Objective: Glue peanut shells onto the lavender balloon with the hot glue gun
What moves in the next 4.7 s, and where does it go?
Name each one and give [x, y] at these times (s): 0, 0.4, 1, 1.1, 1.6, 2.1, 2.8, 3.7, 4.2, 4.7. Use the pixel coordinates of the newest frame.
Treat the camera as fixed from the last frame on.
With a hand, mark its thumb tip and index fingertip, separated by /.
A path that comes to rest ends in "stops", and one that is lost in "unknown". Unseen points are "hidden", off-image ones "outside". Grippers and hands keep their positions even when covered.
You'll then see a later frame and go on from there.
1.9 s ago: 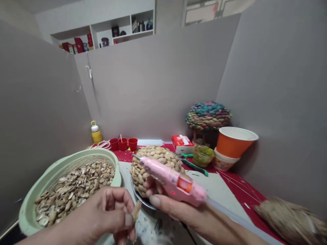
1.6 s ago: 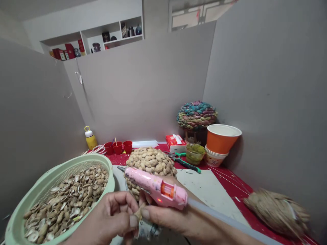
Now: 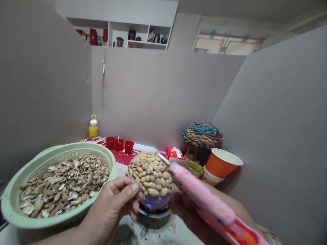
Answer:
pink hot glue gun: [176, 208] [186, 200] [178, 189] [176, 188] [189, 179] [172, 187] [172, 187] [172, 186] hidden hidden
peanut shell: [139, 186] [136, 180] [151, 202] [151, 202] [141, 193] [149, 203] [149, 203] [150, 199] [144, 193] [145, 197]
left hand: [140, 183]/[140, 192] [138, 180]/[137, 185] [154, 203]/[150, 209] [155, 204]/[150, 210] [139, 191]/[138, 189] [142, 206]/[147, 208] [142, 205]/[148, 206] [148, 201]/[145, 200] [147, 193]/[138, 189] [143, 193]/[136, 191]

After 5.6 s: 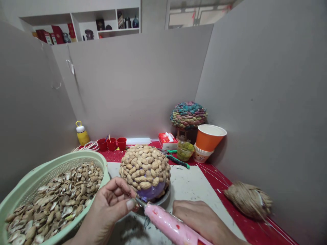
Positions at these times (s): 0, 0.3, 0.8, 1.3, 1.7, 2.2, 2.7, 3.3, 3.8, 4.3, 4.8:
peanut shell: [136, 203] [136, 203] [137, 203] [136, 201] [135, 199] [134, 200] [134, 198] [132, 196] [133, 198] [137, 203] [136, 203]
right hand: outside/[187, 244] [170, 244]/[183, 242] [171, 229]/[188, 243] [170, 228]/[182, 238] [168, 231]/[183, 237] [168, 227]/[188, 240] [171, 228]/[188, 241] [169, 227]/[188, 243] [169, 230]/[187, 243] [167, 232]/[186, 241] [165, 232]/[185, 241]

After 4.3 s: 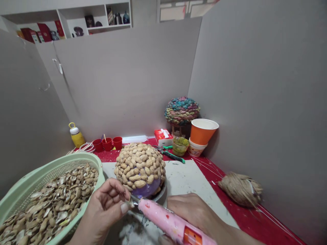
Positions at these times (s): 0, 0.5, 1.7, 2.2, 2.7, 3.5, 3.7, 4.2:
pink hot glue gun: [170, 223] [171, 224] [169, 230] [209, 191] [166, 138] [165, 142] stops
peanut shell: [131, 203] [130, 203] [128, 197] [119, 196] [137, 185] [141, 177] stops
left hand: [129, 203]/[123, 196] [129, 201]/[122, 195] [126, 197]/[120, 191] [118, 197]/[109, 190] [137, 188]/[136, 187] [141, 180]/[144, 178] [139, 182]/[140, 177] [137, 181]/[141, 178]
right hand: [162, 229]/[180, 237] [160, 230]/[180, 236] [157, 230]/[176, 236] [178, 180]/[163, 158] [155, 141]/[147, 137] [154, 147]/[149, 148] stops

